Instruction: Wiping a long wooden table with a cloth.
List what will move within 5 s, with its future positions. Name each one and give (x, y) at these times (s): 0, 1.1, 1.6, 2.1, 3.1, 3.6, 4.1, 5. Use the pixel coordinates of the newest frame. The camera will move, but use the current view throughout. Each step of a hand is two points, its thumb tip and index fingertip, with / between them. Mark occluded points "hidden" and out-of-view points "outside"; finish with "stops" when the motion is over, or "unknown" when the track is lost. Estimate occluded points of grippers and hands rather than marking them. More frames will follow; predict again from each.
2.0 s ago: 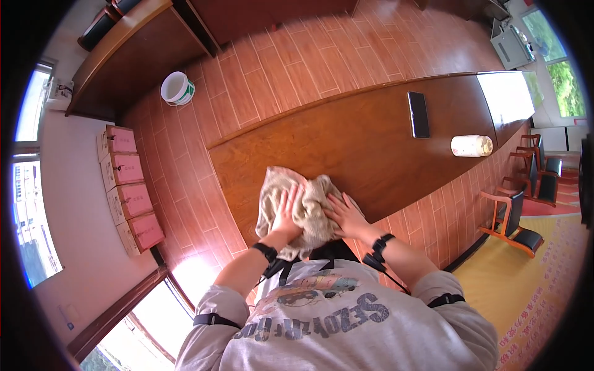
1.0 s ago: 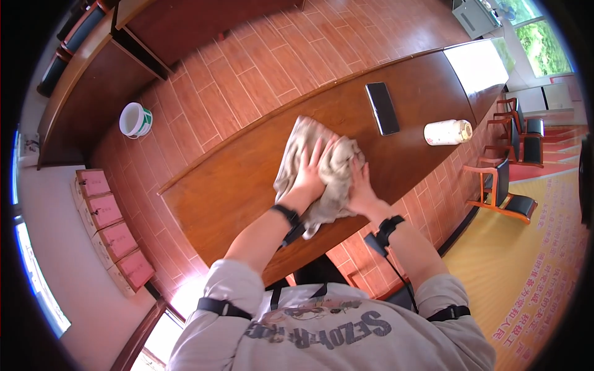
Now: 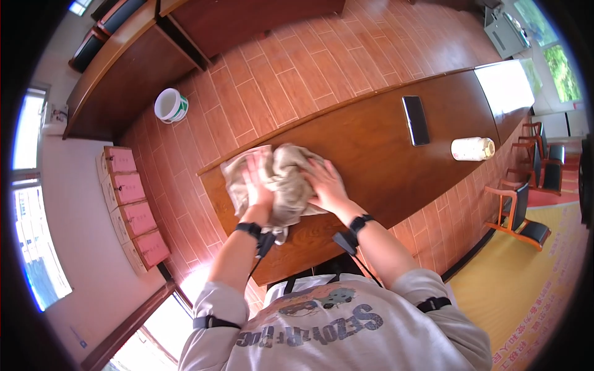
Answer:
beige cloth: (278, 184) (260, 226) (328, 135) (327, 137) (277, 157) (359, 125) (356, 211) (347, 224)
left hand: (274, 177)/(262, 156) (253, 226)/(240, 210) (306, 125)/(301, 102) (300, 135)/(290, 130) (257, 153)/(257, 144) (351, 118)/(349, 110) (345, 217)/(344, 203) (325, 227)/(310, 216)
right hand: (308, 201)/(301, 174) (264, 216)/(244, 206) (382, 128)/(373, 103) (361, 110)/(354, 101) (288, 137)/(280, 128) (375, 117)/(370, 100) (383, 217)/(371, 202) (382, 223)/(377, 216)

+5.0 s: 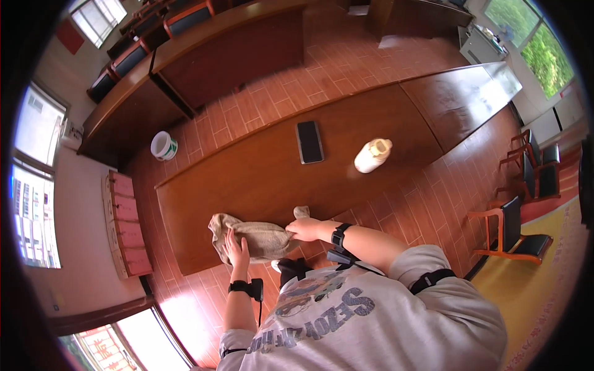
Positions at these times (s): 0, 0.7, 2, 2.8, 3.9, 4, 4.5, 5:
beige cloth: (260, 238) (450, 165) (406, 119) (352, 119) (373, 147) (368, 144) (320, 182) (378, 148)
cream water bottle: (372, 156) (372, 156) (244, 165) stops
left hand: (244, 241)/(231, 230) (366, 175)/(360, 150) (236, 180)/(210, 172) (296, 242)/(277, 251) (277, 236)/(264, 246) stops
right hand: (292, 239)/(289, 233) (458, 171)/(454, 170) (403, 108)/(406, 101) (336, 132)/(326, 118) (379, 162)/(366, 148) (371, 156)/(358, 141) (314, 212)/(298, 202) (379, 166)/(369, 156)

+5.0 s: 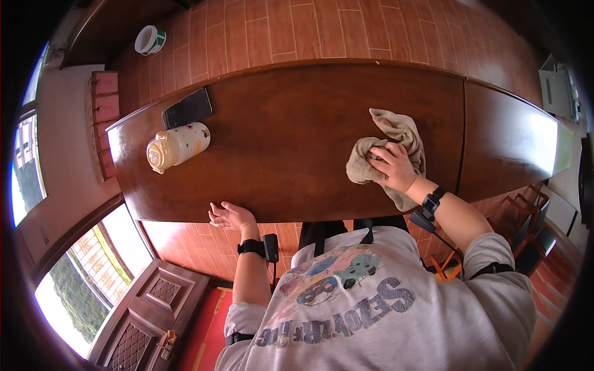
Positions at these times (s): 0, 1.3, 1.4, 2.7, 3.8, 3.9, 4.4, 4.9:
beige cloth: (386, 158) (283, 171) (288, 172) (300, 99) (411, 166) (412, 170) (416, 176) (478, 167)
left hand: (221, 203)/(210, 205) (221, 208)/(211, 208) (222, 207)/(211, 207) (255, 99)/(243, 84) (390, 192)/(397, 172) (388, 192)/(395, 172) (387, 199)/(406, 184) (407, 190)/(416, 173)
right hand: (374, 179)/(367, 163) (274, 212)/(256, 203) (285, 211)/(268, 203) (441, 146)/(454, 131) (441, 162)/(450, 149) (430, 166)/(439, 148) (412, 199)/(410, 177) (489, 172)/(499, 160)

